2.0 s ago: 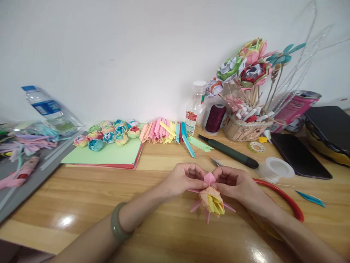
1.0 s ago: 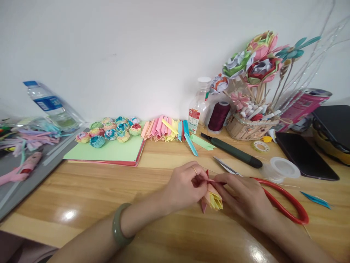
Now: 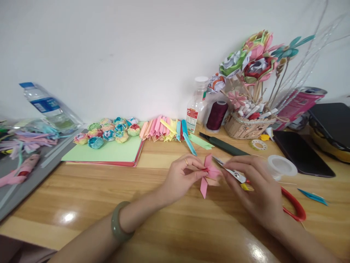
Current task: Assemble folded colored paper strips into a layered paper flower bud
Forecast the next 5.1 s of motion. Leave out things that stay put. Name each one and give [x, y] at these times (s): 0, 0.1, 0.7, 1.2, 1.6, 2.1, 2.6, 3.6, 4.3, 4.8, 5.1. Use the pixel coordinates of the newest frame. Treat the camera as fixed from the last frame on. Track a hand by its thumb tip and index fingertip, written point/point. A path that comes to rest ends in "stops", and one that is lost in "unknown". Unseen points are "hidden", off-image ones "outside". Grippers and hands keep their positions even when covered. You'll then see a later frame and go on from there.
pink and yellow paper flower bud: [210, 172] [208, 169] [205, 168] [205, 169] [200, 160] [209, 183] [211, 188] [214, 189] [213, 201] [209, 201] [207, 200]
left hand: [209, 173]/[205, 173] [206, 172]/[205, 173] [202, 167]/[197, 169] [201, 164]/[195, 167] [194, 154]/[188, 157] [207, 169]/[200, 168] [214, 179]/[205, 173] [213, 181]/[210, 182] [218, 194]/[209, 185] [217, 191]/[209, 185] [215, 189]/[207, 183]
right hand: [224, 172]/[221, 170] [220, 168]/[218, 168] [212, 169]/[212, 177] [213, 169]/[214, 178] [225, 160]/[225, 167] [213, 171]/[210, 179] [211, 174]/[205, 172] [218, 183]/[215, 179] [212, 188]/[216, 190] [210, 189]/[215, 193] [209, 190]/[208, 191]

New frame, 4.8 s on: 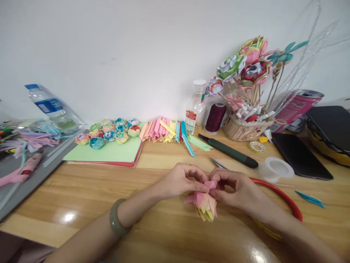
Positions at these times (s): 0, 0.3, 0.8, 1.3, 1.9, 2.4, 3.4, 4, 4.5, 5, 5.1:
pink and yellow paper flower bud: [205, 202] [204, 200] [202, 195] [202, 196] [203, 193] [204, 175] [209, 178] [208, 170] [207, 176] [202, 177] [202, 178]
left hand: [213, 192]/[206, 185] [211, 189]/[204, 184] [206, 184]/[202, 179] [209, 183]/[201, 180] [202, 180]/[200, 180] [205, 171]/[200, 171] [205, 171]/[200, 172] [198, 165]/[195, 166] [197, 163]/[199, 159] [207, 176]/[207, 168] [206, 176]/[209, 170]
right hand: [207, 190]/[211, 193] [205, 190]/[205, 192] [205, 184]/[207, 184] [203, 183]/[209, 184] [208, 185]/[206, 187] [217, 177]/[213, 177] [213, 171]/[220, 181] [228, 162]/[230, 168] [213, 170]/[207, 171] [211, 183]/[205, 168] [214, 184]/[205, 169]

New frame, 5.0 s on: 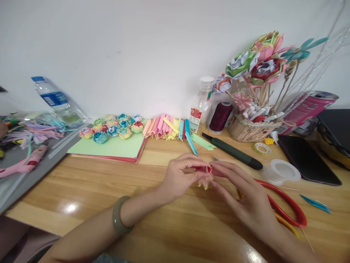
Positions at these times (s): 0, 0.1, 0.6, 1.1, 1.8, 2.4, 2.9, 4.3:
pink and yellow paper flower bud: [206, 176] [205, 177] [205, 175] [207, 180] [207, 179] [213, 198] [211, 199] [205, 197]
left hand: [210, 175]/[211, 167] [210, 175]/[213, 169] [206, 172]/[207, 167] [211, 179]/[208, 174] [209, 181]/[209, 180] [215, 189]/[209, 184] [211, 188]/[206, 180] [202, 186]/[203, 185]
right hand: [214, 182]/[209, 167] [217, 183]/[209, 168] [217, 183]/[207, 168] [215, 182]/[211, 179] [218, 184]/[210, 185] [212, 181]/[212, 186] [209, 184]/[210, 185] [211, 187]/[211, 193]

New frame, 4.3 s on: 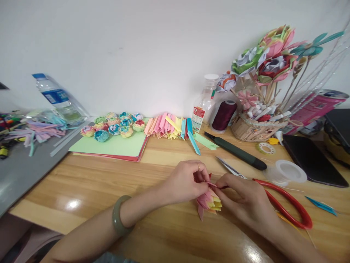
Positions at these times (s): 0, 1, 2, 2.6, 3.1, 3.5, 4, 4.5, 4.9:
pink and yellow paper flower bud: [208, 198] [211, 170] [217, 175] [219, 172] [216, 183] [212, 183] [212, 182] [215, 192] [218, 202]
left hand: [205, 187]/[207, 186] [209, 172]/[213, 175] [209, 172]/[208, 173] [211, 171]/[202, 166] [216, 177]/[211, 170] [215, 177]/[216, 173] [215, 180]/[216, 173] [219, 187]/[214, 183] [224, 190]/[213, 184]
right hand: [214, 187]/[215, 194] [219, 171]/[218, 177] [226, 171]/[227, 181] [230, 161]/[222, 155] [220, 172]/[222, 170] [222, 179]/[217, 176] [221, 180]/[218, 180] [218, 183]/[218, 186] [215, 184]/[218, 187]

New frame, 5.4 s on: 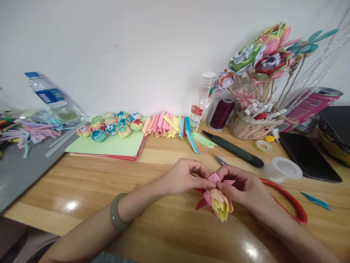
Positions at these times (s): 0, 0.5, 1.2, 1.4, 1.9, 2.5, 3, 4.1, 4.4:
pink and yellow paper flower bud: [217, 199] [217, 201] [210, 200] [209, 200] [210, 193] [208, 168] [209, 169] [216, 170] [215, 173]
left hand: [219, 187]/[210, 182] [222, 190]/[211, 181] [216, 188]/[207, 183] [209, 188]/[206, 183] [208, 166]/[208, 169] [206, 172]/[209, 172] [203, 166]/[203, 168] [207, 163]/[200, 162] [208, 167]/[201, 163]
right hand: [213, 181]/[215, 185] [214, 184]/[216, 186] [209, 186]/[213, 190] [210, 185]/[213, 190] [219, 183]/[216, 185] [214, 173]/[215, 179] [217, 170]/[218, 178] [233, 159]/[227, 156] [225, 165]/[224, 155]

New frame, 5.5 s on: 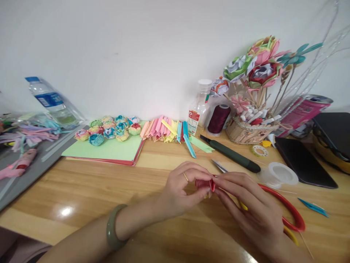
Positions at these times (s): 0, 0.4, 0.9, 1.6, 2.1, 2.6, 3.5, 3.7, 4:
pink and yellow paper flower bud: [208, 185] [205, 183] [205, 180] [205, 188] [205, 192] [207, 198] [206, 201] [206, 200] [204, 198]
left hand: [210, 187]/[215, 181] [207, 181]/[209, 174] [204, 178]/[207, 172] [209, 181]/[210, 175] [212, 185]/[209, 180] [216, 194]/[205, 189] [213, 189]/[206, 184] [211, 187]/[205, 183] [205, 184]/[204, 183]
right hand: [219, 188]/[211, 183] [217, 185]/[210, 177] [215, 185]/[210, 179] [213, 181]/[215, 186] [214, 184]/[215, 188] [215, 190]/[215, 194] [208, 186]/[214, 189] [207, 185]/[211, 188] [209, 185]/[210, 189]

